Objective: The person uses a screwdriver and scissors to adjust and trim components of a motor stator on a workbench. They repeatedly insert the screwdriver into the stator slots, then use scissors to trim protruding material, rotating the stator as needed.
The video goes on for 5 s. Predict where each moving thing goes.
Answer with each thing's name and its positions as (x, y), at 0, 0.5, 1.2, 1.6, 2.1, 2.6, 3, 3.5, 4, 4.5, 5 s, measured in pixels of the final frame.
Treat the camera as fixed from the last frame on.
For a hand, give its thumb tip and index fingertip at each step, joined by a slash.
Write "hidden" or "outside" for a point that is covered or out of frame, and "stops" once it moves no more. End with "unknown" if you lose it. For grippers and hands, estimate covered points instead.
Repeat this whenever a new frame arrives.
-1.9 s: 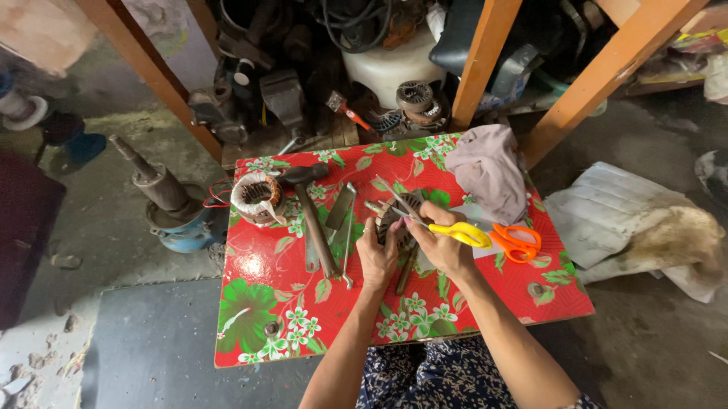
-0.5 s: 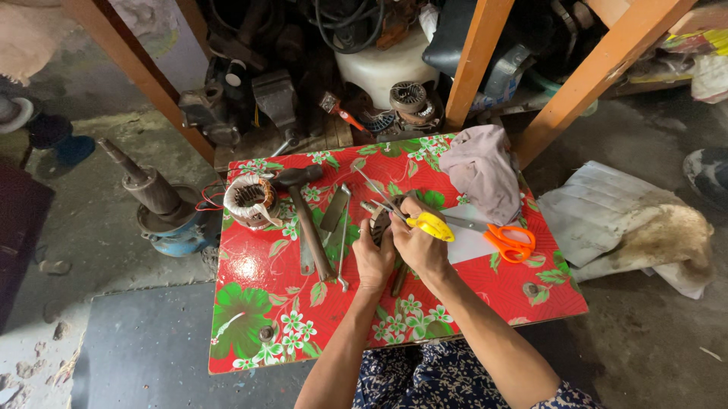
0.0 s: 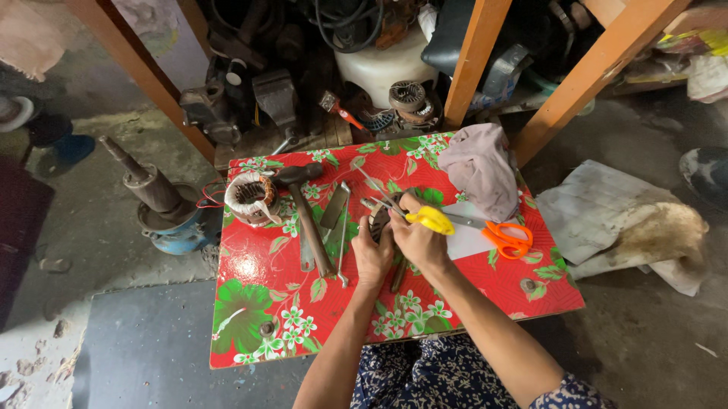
yellow-handled scissors: (409, 215) (405, 273) (450, 220) (445, 227) (448, 222) (445, 220) (445, 220) (445, 236) (428, 244) (419, 238) (418, 238)
left hand: (390, 224)/(377, 218) (388, 226)/(385, 216) (389, 226)/(379, 219) (385, 218)/(377, 211) (386, 216)/(381, 209) (382, 219)/(373, 207) (380, 219)/(372, 210) (380, 219)/(376, 206) stops
right hand: (390, 209)/(400, 213) (392, 248)/(401, 250) (435, 206)/(437, 209) (431, 214)/(431, 215) (439, 210)/(440, 211) (439, 208)/(440, 209) (433, 211)/(437, 210) (424, 222)/(427, 222) (410, 225)/(418, 229) (401, 217)/(410, 220) (402, 218)/(409, 220)

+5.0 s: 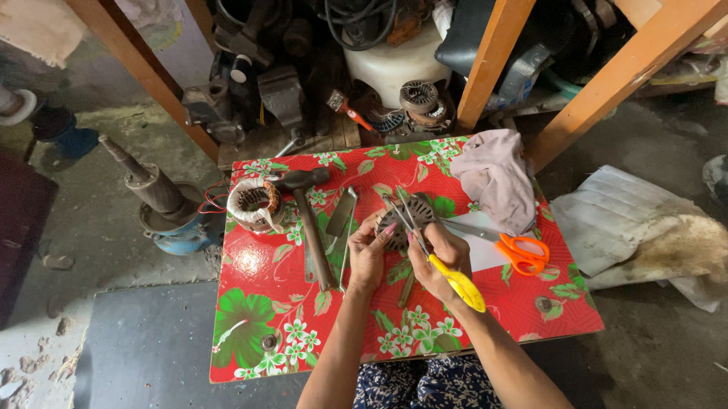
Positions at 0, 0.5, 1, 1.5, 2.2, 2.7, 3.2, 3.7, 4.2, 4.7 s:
yellow-handled scissors: (430, 257) (429, 245) (427, 247) (420, 237) (420, 231) (416, 224) (412, 206) (421, 201) (474, 233) (456, 244)
right hand: (413, 234)/(421, 237) (410, 228)/(422, 233) (409, 228)/(421, 234) (403, 221)/(416, 225) (403, 219)/(417, 223) (400, 213)/(415, 216) (397, 204)/(408, 195) (407, 200)/(423, 201) (449, 219)/(456, 226) (434, 229)/(451, 242)

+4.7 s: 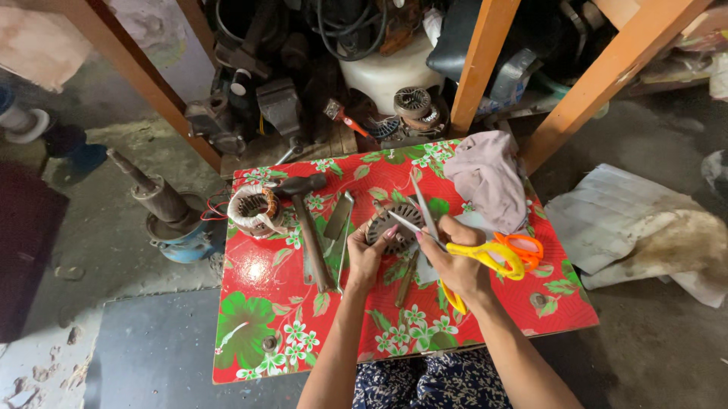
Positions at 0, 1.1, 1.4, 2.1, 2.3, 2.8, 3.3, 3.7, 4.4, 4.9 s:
yellow-handled scissors: (444, 245) (438, 258) (438, 258) (438, 257) (438, 258) (438, 256) (450, 242) (453, 234) (440, 228) (474, 232)
right hand: (422, 231)/(438, 243) (417, 239)/(429, 249) (417, 239)/(427, 248) (417, 240)/(426, 245) (416, 240)/(427, 248) (417, 240)/(428, 245) (428, 230)/(430, 232) (429, 224)/(433, 226) (416, 220)/(440, 230) (456, 220)/(451, 213)

